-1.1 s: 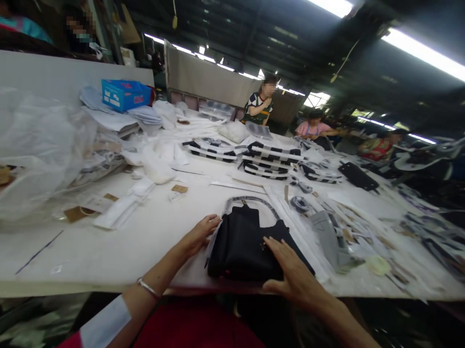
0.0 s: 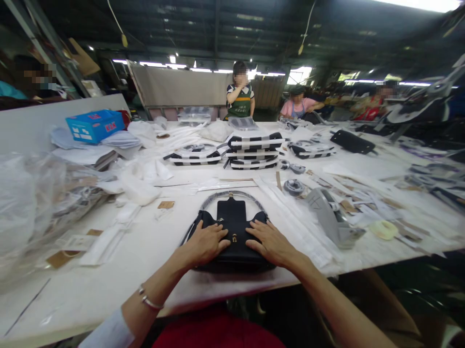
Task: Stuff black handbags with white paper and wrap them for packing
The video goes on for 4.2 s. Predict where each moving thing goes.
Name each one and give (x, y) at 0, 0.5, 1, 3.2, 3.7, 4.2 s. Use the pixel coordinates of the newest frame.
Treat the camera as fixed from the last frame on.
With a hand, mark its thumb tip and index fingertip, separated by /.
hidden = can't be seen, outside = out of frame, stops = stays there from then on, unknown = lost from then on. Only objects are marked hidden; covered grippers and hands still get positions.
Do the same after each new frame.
left hand: (228, 242)/(229, 234) (235, 239)/(228, 238) (237, 238)/(236, 236) (241, 235)/(238, 227) (242, 238)/(243, 229) (248, 238)/(251, 234)
right hand: (247, 243)/(247, 231) (248, 242)/(246, 233) (255, 234)/(255, 241) (348, 331)/(348, 340) unknown

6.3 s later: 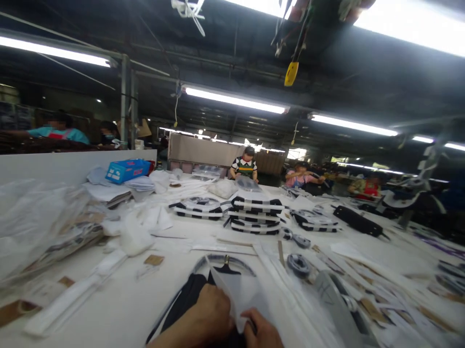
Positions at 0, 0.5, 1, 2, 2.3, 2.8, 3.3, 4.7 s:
black handbag: (200, 304) (207, 339) (217, 336) outside outside (223, 327) (209, 331) (213, 332)
white paper sheet: (243, 295) (243, 301) (239, 300) (228, 295) (222, 295) (235, 275) (219, 312) (217, 318)
left hand: (231, 320)/(225, 316) (234, 325)/(230, 319) (233, 319)/(228, 314) (220, 344)/(214, 324) outside/(210, 332) outside/(221, 327) (206, 341)/(222, 329) outside
right hand: (250, 323)/(239, 318) (248, 324)/(240, 325) (247, 324)/(240, 327) (245, 325)/(240, 321) (242, 325)/(238, 321) (252, 299)/(249, 297) outside/(239, 335) outside/(219, 324)

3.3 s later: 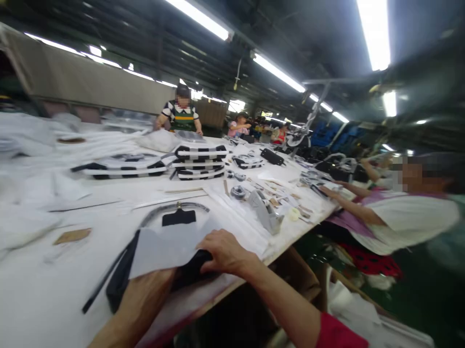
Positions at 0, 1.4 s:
left hand: (166, 268)/(180, 254) (175, 297)/(187, 267)
right hand: (198, 274)/(196, 250) (188, 263)/(176, 253)

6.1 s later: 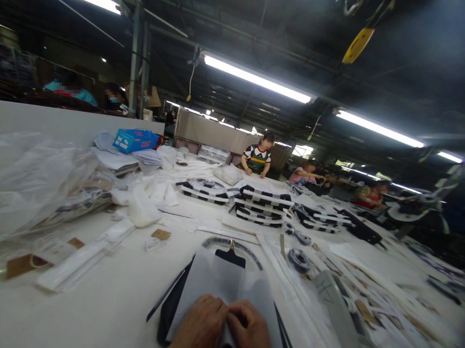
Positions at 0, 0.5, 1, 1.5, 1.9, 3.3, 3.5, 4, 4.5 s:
left hand: (212, 318)/(223, 321) (217, 321)/(224, 322) (220, 318)/(226, 320) (218, 318)/(224, 319) (216, 323)/(217, 331) (215, 322)/(226, 320) (216, 323)/(225, 326) (215, 321)/(218, 330) (219, 322)/(222, 322)
right hand: (226, 310)/(225, 318) (227, 316)/(222, 320) (232, 317)/(226, 322) (228, 319)/(222, 319) (225, 321)/(218, 317) (234, 319)/(226, 316) (234, 320)/(228, 315) (230, 320)/(223, 317) (225, 327)/(223, 318)

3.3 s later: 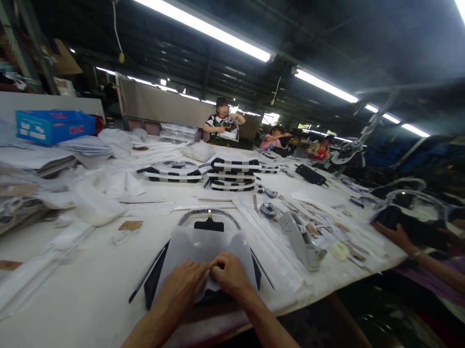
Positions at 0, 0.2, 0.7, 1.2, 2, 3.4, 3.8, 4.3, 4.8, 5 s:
white paper sheet: (207, 257) (207, 257) (208, 256) (208, 256) (206, 268) (214, 264) (209, 267) (206, 267) stops
left hand: (199, 278)/(210, 273) (201, 278)/(209, 278) (199, 277)/(204, 282) (202, 277)/(206, 276) (221, 300)/(218, 261) (220, 244)/(215, 245) (210, 250)/(204, 247) (211, 250)/(203, 245) (206, 244)/(200, 246) (208, 245)/(201, 244)
right hand: (216, 270)/(209, 271) (216, 270)/(210, 269) (212, 272)/(206, 272) (209, 278)/(206, 273) (211, 247)/(208, 246) (206, 252)/(202, 251) (221, 237)/(217, 236) (212, 243)/(213, 244) (212, 235)/(217, 246) (214, 235)/(218, 240)

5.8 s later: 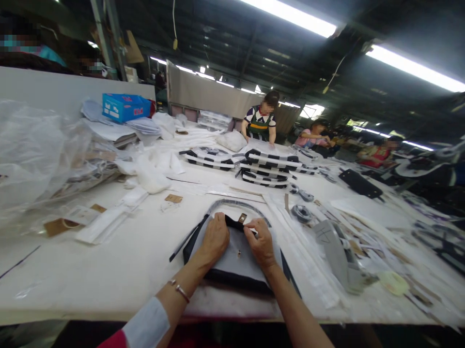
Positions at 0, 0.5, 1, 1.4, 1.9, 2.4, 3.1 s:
left hand: (222, 227)/(225, 221) (221, 229)/(228, 227) (214, 225)/(223, 218) (217, 225)/(225, 221) (237, 253)/(240, 253) (235, 274)/(241, 269) (241, 282)/(242, 275)
right hand: (247, 230)/(245, 231) (240, 242)/(233, 236) (241, 255)/(237, 256) (241, 263)/(234, 262) (241, 261)/(237, 254) (243, 262)/(237, 260) (240, 260)/(235, 261)

